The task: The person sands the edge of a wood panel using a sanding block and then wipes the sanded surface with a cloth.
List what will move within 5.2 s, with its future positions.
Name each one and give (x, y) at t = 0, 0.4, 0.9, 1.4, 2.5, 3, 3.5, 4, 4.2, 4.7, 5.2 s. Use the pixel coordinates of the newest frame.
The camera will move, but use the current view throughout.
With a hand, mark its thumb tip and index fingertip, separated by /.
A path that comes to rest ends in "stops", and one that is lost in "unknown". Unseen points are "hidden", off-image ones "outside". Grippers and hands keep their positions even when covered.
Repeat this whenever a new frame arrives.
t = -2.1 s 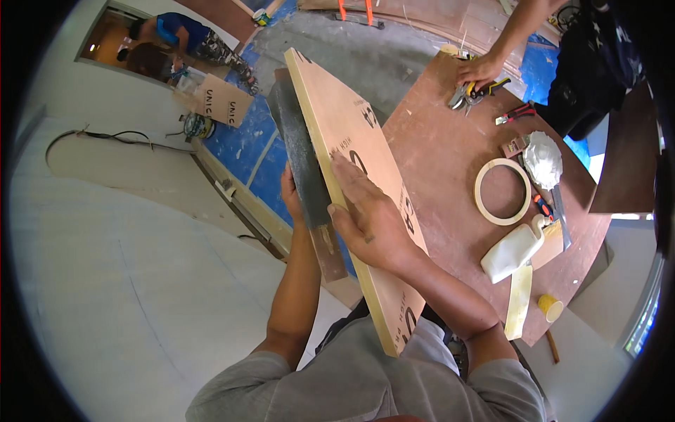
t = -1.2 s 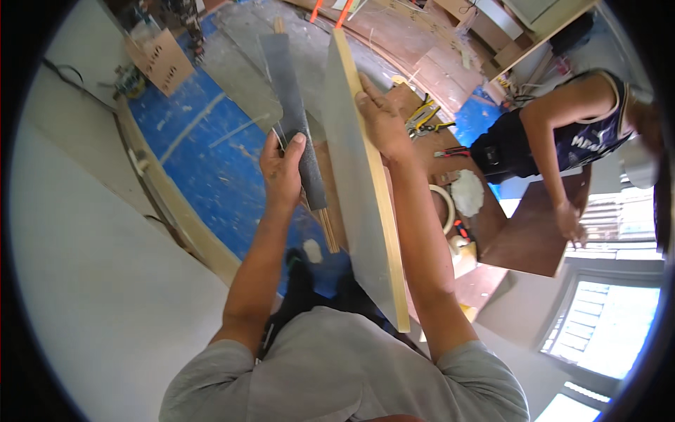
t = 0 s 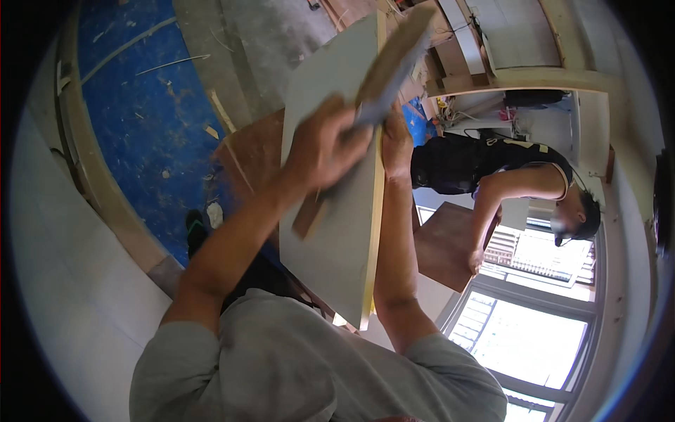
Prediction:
grey laminated wood panel: (335, 185) (340, 182) (348, 189) (335, 189) (331, 174) (333, 179) (331, 168) (328, 165) (338, 167) (338, 174) (328, 162)
long wooden sanding block with dark sandpaper: (367, 116) (335, 62) (345, 149) (368, 88) (274, 140) (277, 145) (271, 137) (260, 139) (300, 118) (354, 56) (337, 25)
left hand: (364, 128)/(363, 114) (342, 49)/(340, 47) (335, 174)/(334, 152) (380, 76)/(376, 61) (271, 139)/(270, 128) (277, 147)/(276, 137) (266, 151)/(267, 141) (259, 146)/(259, 138) (302, 131)/(299, 116) (361, 57)/(349, 55) (341, 26)/(337, 22)
right hand: (385, 114)/(388, 91) (397, 101)/(393, 77) (393, 85)/(381, 71) (383, 93)/(382, 71) (373, 125)/(393, 98) (376, 111)/(391, 88) (375, 41)/(381, 28) (355, 80)/(375, 60) (365, 93)/(380, 71) (368, 91)/(372, 71) (359, 84)/(358, 61)

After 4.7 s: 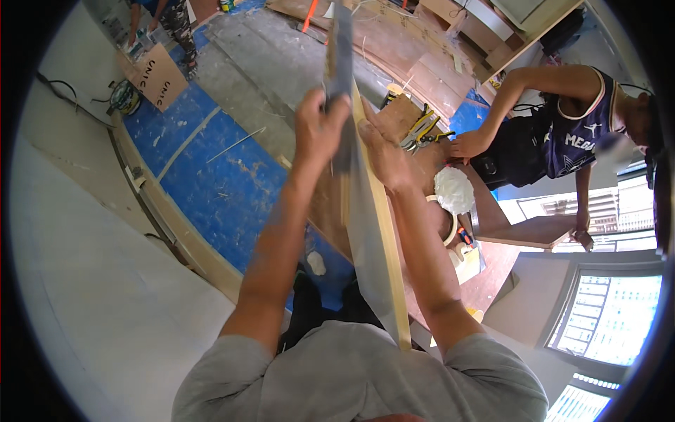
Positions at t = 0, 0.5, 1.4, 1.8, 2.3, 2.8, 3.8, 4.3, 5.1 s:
grey laminated wood panel: (369, 206) (359, 197) (379, 210) (371, 196) (380, 207) (364, 209) (404, 231) (400, 231) (387, 224)
long wooden sanding block with dark sandpaper: (340, 100) (318, 80) (365, 157) (374, 173) (376, 157) (326, 146) (346, 210) (334, 215) (330, 192)
left hand: (344, 99)/(338, 101) (321, 80)/(318, 77) (371, 175)/(366, 158) (374, 196)/(374, 173) (374, 189)/(371, 173) (325, 146)/(328, 143) (347, 215)/(347, 209) (334, 213)/(336, 209) (335, 198)/(331, 185)
right hand: (362, 126)/(365, 104) (353, 123)/(350, 101) (380, 113)/(371, 107) (375, 111)/(369, 89) (376, 113)/(380, 93) (374, 200)/(380, 162) (443, 224)/(444, 188) (456, 232)/(462, 195) (383, 154)/(385, 125)

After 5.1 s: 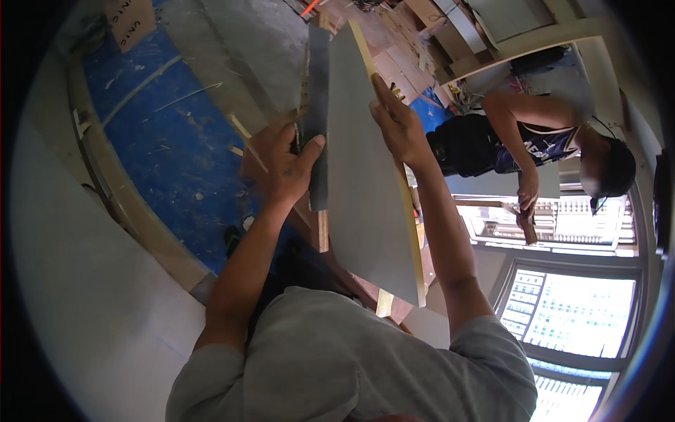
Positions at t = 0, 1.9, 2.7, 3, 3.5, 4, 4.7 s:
grey laminated wood panel: (364, 174) (361, 176) (361, 162) (360, 161) (357, 166) (358, 163) (366, 172)
long wooden sanding block with dark sandpaper: (316, 132) (360, 112) (321, 132) (319, 130) (348, 49) (336, 40) (357, 65)
left hand: (322, 138)/(316, 125) (359, 124)/(352, 115) (319, 138)/(321, 129) (320, 133)/(321, 129) (355, 51)/(346, 46) (341, 34)/(332, 30) (361, 80)/(353, 74)
right hand: (375, 106)/(378, 82) (364, 78)/(355, 64) (358, 50)/(366, 32) (366, 32)/(359, 24) (367, 52)/(354, 39) (364, 54)/(354, 40) (366, 64)/(358, 48)

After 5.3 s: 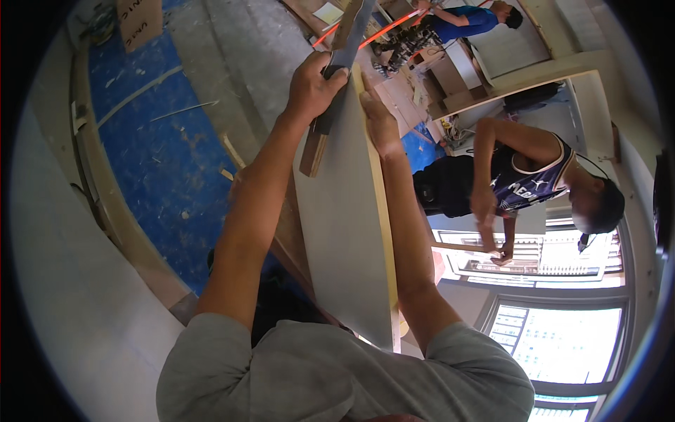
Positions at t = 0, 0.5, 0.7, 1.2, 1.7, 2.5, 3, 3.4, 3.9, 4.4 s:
grey laminated wood panel: (348, 206) (355, 217) (358, 217) (359, 218) (353, 213) (349, 206) (353, 213) (360, 212) (354, 239) (350, 244)
long wooden sanding block with dark sandpaper: (337, 74) (348, 89) (365, 130) (314, 152) (313, 163) (307, 172) (311, 176) (315, 171) (359, 183) (344, 147)
left hand: (344, 74)/(336, 69) (358, 91)/(352, 83) (361, 153)/(359, 142) (311, 147)/(316, 140) (311, 158)/(316, 152) (306, 172)/(311, 161) (308, 175)/(315, 169) (314, 168)/(318, 159) (357, 202)/(353, 191) (347, 159)/(343, 147)
right hand: (364, 94)/(361, 74) (368, 104)/(364, 85) (370, 120)/(365, 104) (376, 117)/(379, 92) (370, 147)/(372, 116) (362, 79)/(368, 70) (360, 74)/(360, 70) (388, 179)/(367, 157) (368, 176)/(360, 143) (366, 169)/(356, 141)

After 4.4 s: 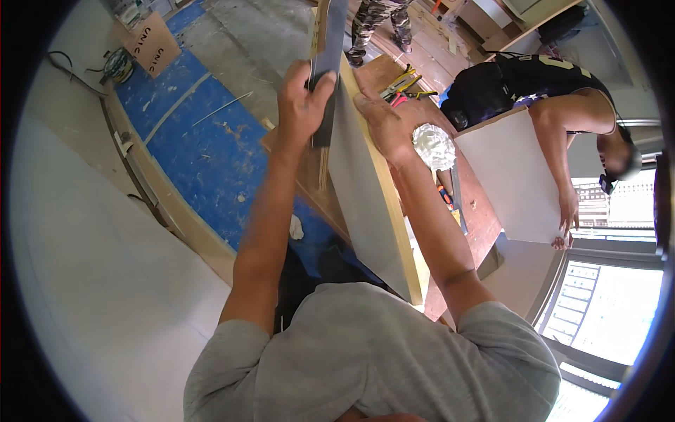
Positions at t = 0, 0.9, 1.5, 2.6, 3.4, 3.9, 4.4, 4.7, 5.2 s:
grey laminated wood panel: (364, 179) (357, 157) (362, 156) (364, 150) (359, 151) (364, 160) (354, 153) (345, 143) (343, 168)
long wooden sanding block with dark sandpaper: (326, 79) (295, 88) (324, 136) (332, 141) (404, 151) (362, 131) (343, 116) (297, 18) (307, 93)
left hand: (331, 89)/(326, 80) (295, 82)/(295, 77) (324, 141)/(327, 132) (332, 142)/(335, 138) (392, 198)/(388, 174) (362, 152)/(356, 146) (341, 140)/(340, 130) (298, 11)/(298, 11) (297, 72)/(298, 63)
right hand: (357, 95)/(347, 73) (357, 105)/(359, 77) (346, 50)/(355, 66) (387, 88)/(391, 74) (378, 86)/(360, 69) (369, 95)/(359, 87) (358, 104)/(354, 85) (353, 104)/(354, 83) (365, 260)/(379, 209)

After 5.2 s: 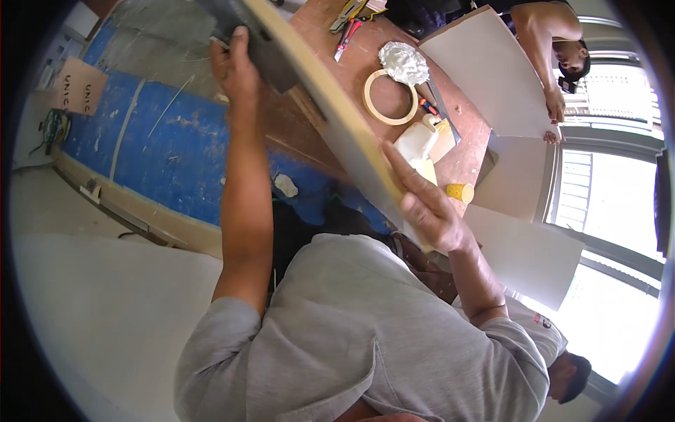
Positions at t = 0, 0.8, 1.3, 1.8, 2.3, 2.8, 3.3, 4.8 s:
grey laminated wood panel: (332, 111) (377, 150) (380, 148) (376, 145) (358, 115) (351, 103) (331, 83) (397, 102)
long wooden sanding block with dark sandpaper: (258, 47) (416, 174) (428, 172) (389, 115) (311, 23) outside outside (300, 92)
left hand: (239, 30)/(236, 21) (341, 86)/(330, 81) (346, 95)/(335, 90) (328, 69)/(315, 66) (293, 26)/(286, 22) (278, 5)/(269, 10) outside (426, 74)/(450, 56)
right hand: (390, 199)/(386, 142) (393, 145)/(374, 106) (400, 152)/(379, 110) (403, 161)/(386, 116) (399, 160)/(386, 114) (374, 93)/(353, 86) (365, 103)/(355, 67) (433, 96)/(438, 81)

